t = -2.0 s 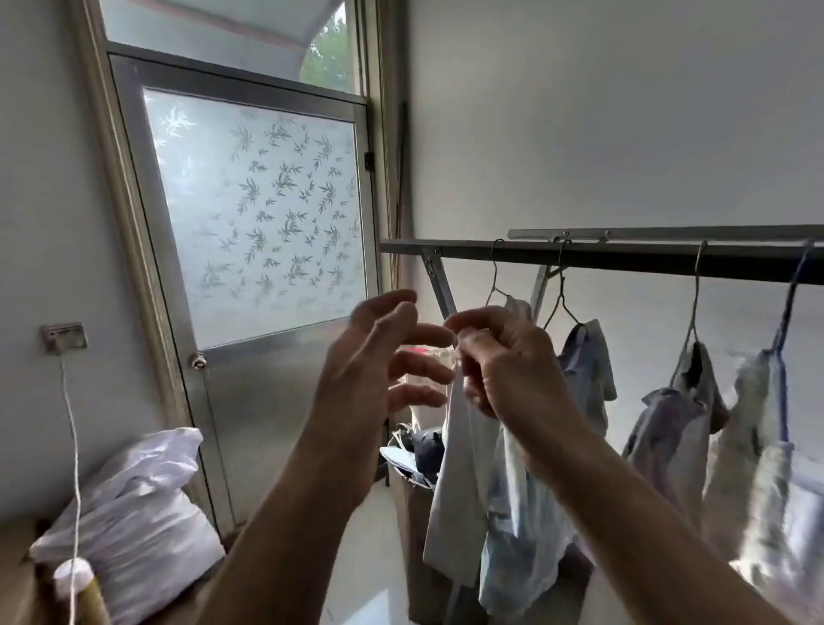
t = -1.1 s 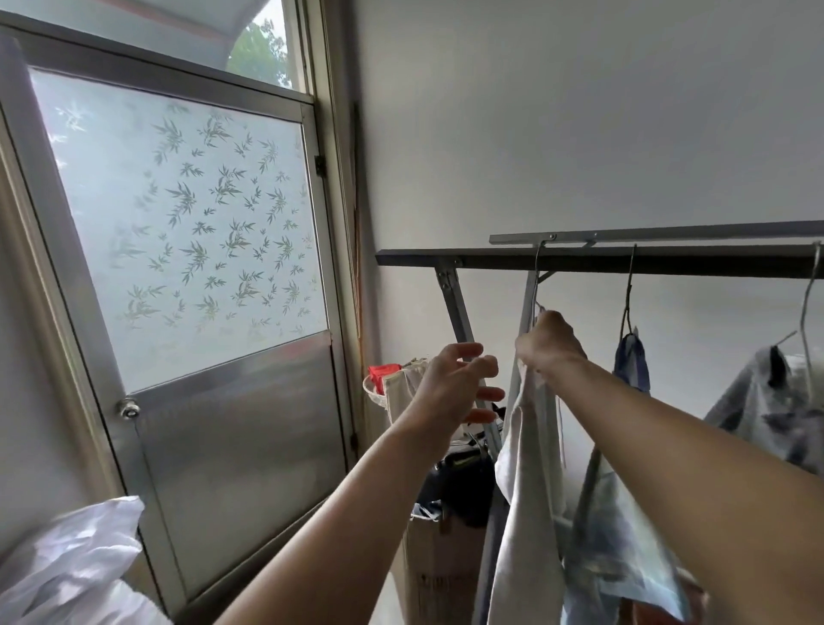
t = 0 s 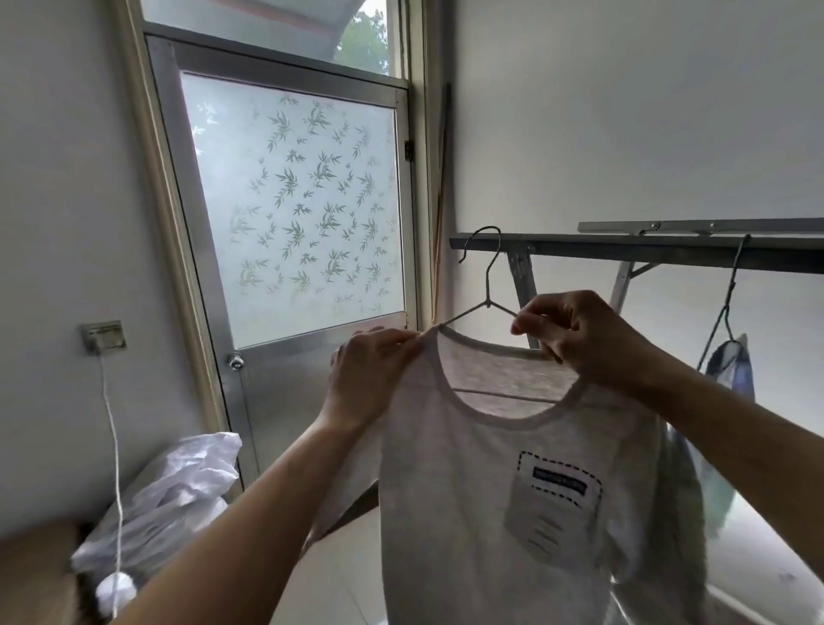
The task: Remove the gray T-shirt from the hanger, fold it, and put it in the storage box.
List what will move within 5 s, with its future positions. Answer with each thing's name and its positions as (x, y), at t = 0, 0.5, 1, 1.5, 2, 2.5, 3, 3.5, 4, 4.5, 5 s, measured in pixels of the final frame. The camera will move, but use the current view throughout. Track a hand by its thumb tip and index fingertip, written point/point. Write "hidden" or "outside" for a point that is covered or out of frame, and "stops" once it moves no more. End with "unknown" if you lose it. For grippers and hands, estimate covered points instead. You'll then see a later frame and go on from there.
gray T-shirt: (496, 503) (449, 489) (390, 482) (379, 468) (352, 508) (334, 508) (337, 488) (379, 486) (364, 511) (339, 513) (316, 521)
thin wire hanger: (489, 338) (448, 346) (366, 339) (349, 338) (363, 351) (433, 343) (594, 288) (585, 292) (569, 321) stops
left hand: (425, 335)/(427, 336) (425, 318)/(424, 329) (341, 308)/(341, 316) (321, 311)/(324, 323) (327, 321)/(328, 343) (297, 346)/(300, 362) (343, 350)/(347, 364) (385, 334)/(385, 352) (404, 348)/(405, 353) (358, 356)/(355, 361) (240, 370)/(236, 393)
right hand: (518, 323)/(510, 335) (463, 335)/(461, 353) (492, 387)/(496, 382) (478, 367)/(486, 373) (469, 337)/(462, 360) (539, 306)/(551, 330) (683, 239)/(677, 271) (585, 318)/(591, 328) (397, 383)/(399, 374) (397, 442)/(406, 452) (406, 393)/(428, 419)

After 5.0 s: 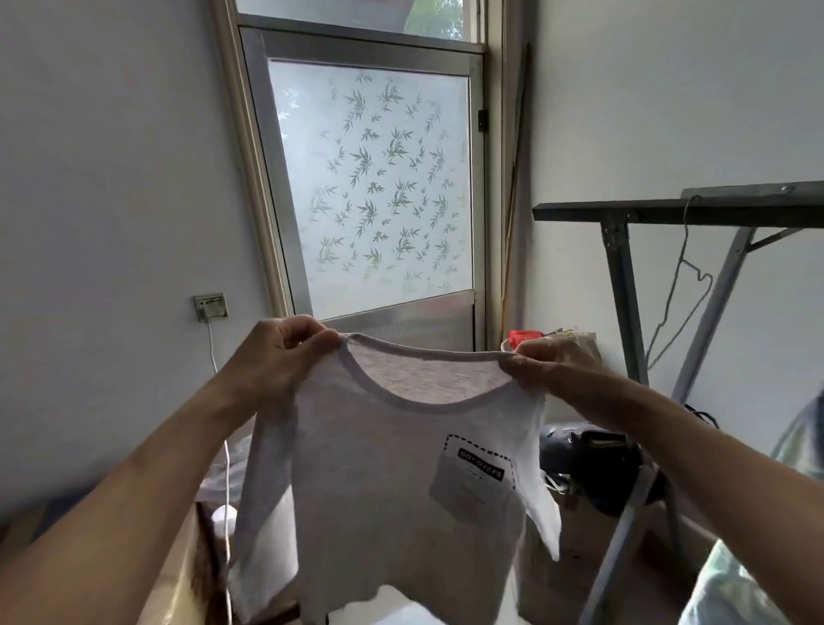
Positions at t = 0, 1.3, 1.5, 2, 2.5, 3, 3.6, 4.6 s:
gray T-shirt: (406, 477) (471, 501) (483, 522) (475, 501) (429, 491) (450, 462) (466, 489) (479, 496)
left hand: (344, 332)/(339, 353) (448, 366)/(454, 381) (429, 336)/(475, 377) (485, 376)/(466, 363) (504, 357)/(490, 362) (485, 333)/(460, 349) (511, 299)/(456, 330) (448, 392)/(430, 359)
right hand: (498, 362)/(520, 389) (449, 362)/(454, 382) (434, 372)/(451, 382) (460, 359)/(467, 374) (488, 359)/(491, 363) (498, 390)/(499, 404) (476, 373)/(474, 366) (486, 363)/(484, 339)

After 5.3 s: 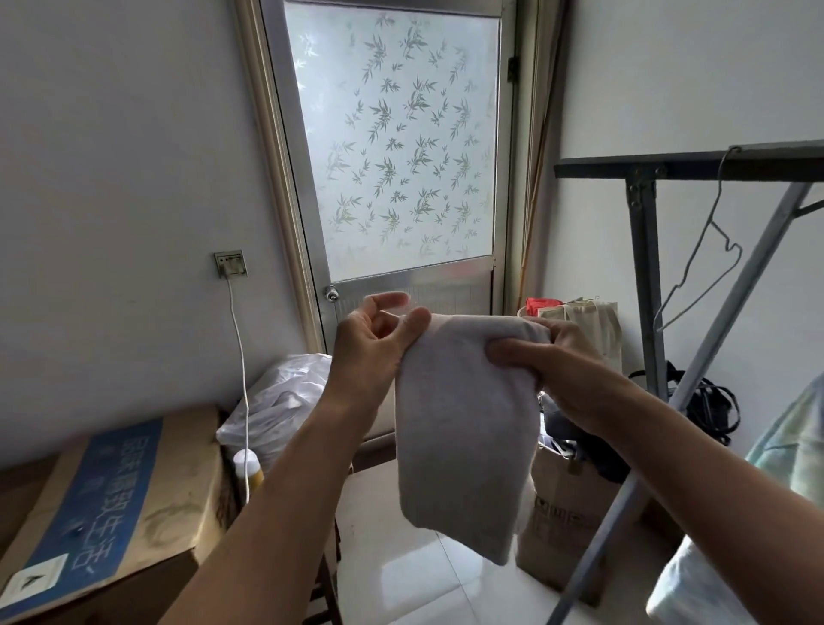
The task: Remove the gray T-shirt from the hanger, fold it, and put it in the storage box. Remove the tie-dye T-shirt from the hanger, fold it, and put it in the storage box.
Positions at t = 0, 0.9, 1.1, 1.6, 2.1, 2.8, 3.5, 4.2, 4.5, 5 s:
gray T-shirt: (466, 425) (504, 429) (500, 387) (474, 429) (467, 492) (482, 617) outside stops
left hand: (430, 307)/(410, 295) (435, 369)/(428, 373) (481, 403)/(505, 439) (460, 418)/(467, 433) (443, 465)/(467, 486) outside/(462, 622) outside outside (471, 603)/(475, 594) (513, 480)/(521, 473)
right hand: (487, 352)/(485, 344) (522, 362)/(517, 360) (520, 365)/(514, 359) (505, 431)/(497, 423) (482, 478)/(476, 494) (501, 623)/(497, 614) outside outside (496, 619)/(487, 609) (538, 493)/(525, 486)

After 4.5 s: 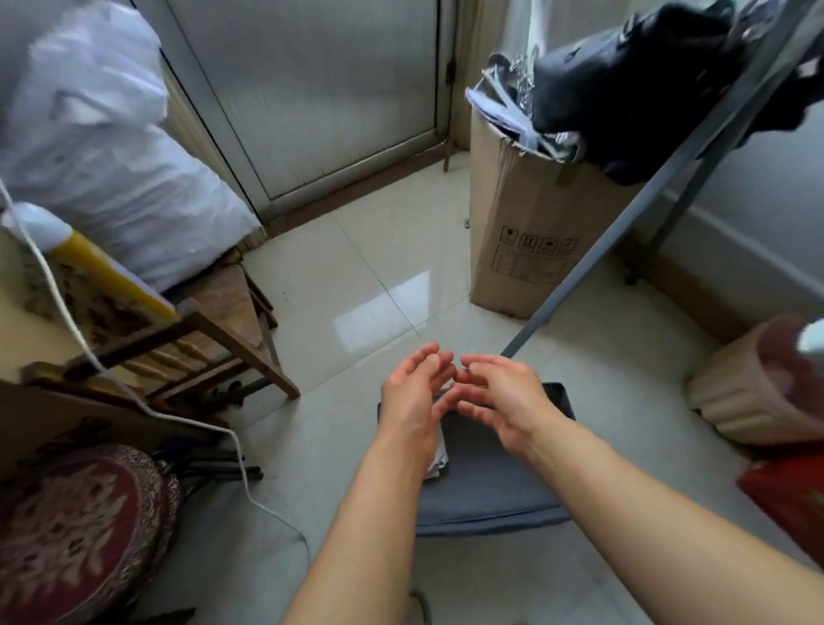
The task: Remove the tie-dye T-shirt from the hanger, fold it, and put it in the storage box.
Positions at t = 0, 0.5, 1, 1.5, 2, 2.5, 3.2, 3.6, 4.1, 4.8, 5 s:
left hand: (436, 360)/(440, 349) (640, 20)/(658, 5) unknown
right hand: (473, 372)/(458, 362) (722, 68)/(665, 56) unknown

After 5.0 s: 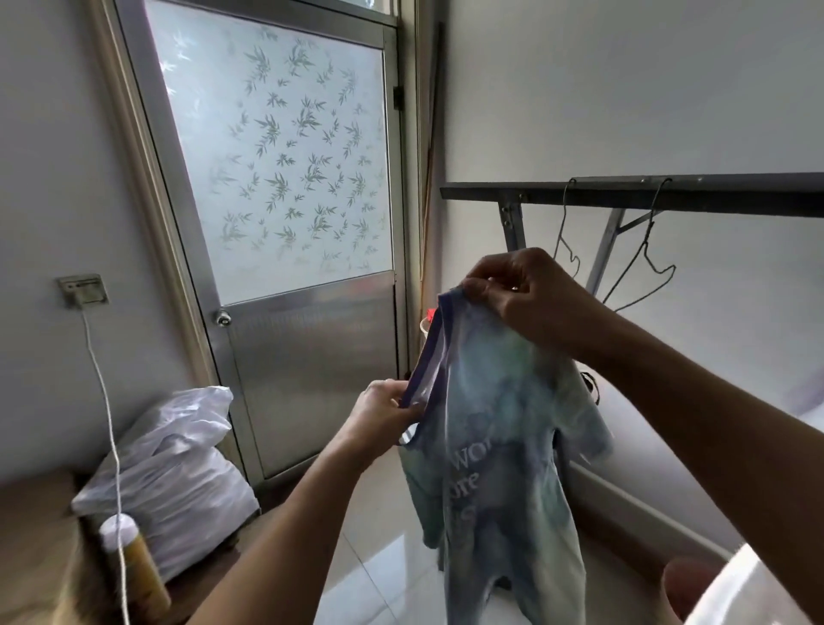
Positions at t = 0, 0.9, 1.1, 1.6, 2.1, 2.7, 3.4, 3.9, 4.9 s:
tie-dye T-shirt: (502, 451) (422, 445) (426, 463) (423, 466) (415, 475) (427, 482) (412, 458) (375, 443) (348, 456)
left hand: (431, 409)/(435, 406) (345, 344)/(345, 363) (299, 377)/(336, 358) (314, 365)/(303, 360) (347, 351)/(344, 367) (402, 343)/(408, 361) (420, 354)/(419, 353) (403, 321)/(390, 333) (359, 330)/(357, 327)
right hand: (462, 283)/(454, 301) (514, 298)/(514, 326) (508, 309)/(502, 329) (483, 322)/(482, 333) (455, 334)/(456, 349) (403, 341)/(408, 362) (409, 333)/(404, 344) (439, 388)/(435, 393) (452, 373)/(452, 371)

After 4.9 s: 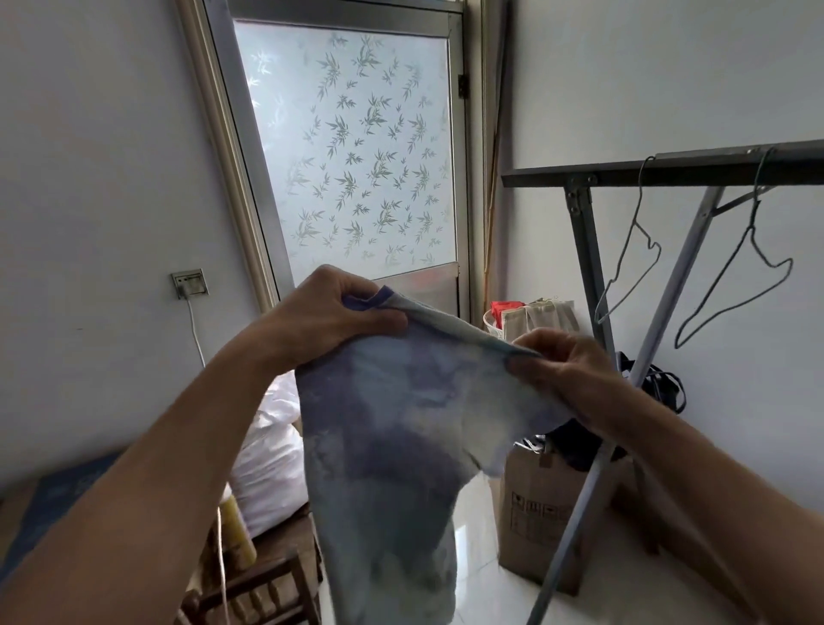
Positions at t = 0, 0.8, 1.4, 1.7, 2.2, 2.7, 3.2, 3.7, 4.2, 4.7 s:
tie-dye T-shirt: (399, 438) (428, 454) (470, 464) (441, 439) (481, 475) (447, 430) (469, 393) (449, 409) (464, 460) (468, 510)
left hand: (411, 320)/(410, 316) (441, 293)/(433, 300) (434, 378)/(400, 321) (425, 361)/(419, 332) (420, 370)/(420, 367) (421, 363)/(422, 369) (430, 390)/(468, 429) (422, 393)/(427, 396) (432, 414)/(449, 420) (438, 464)/(462, 479)
right hand: (505, 365)/(505, 363) (437, 406)/(436, 396) (471, 358)/(481, 337) (469, 402)/(463, 363) (468, 350)/(462, 349) (477, 390)/(467, 389) (490, 355)/(475, 366) (490, 394)/(468, 400) (498, 397)/(485, 416) (503, 453)/(461, 480)

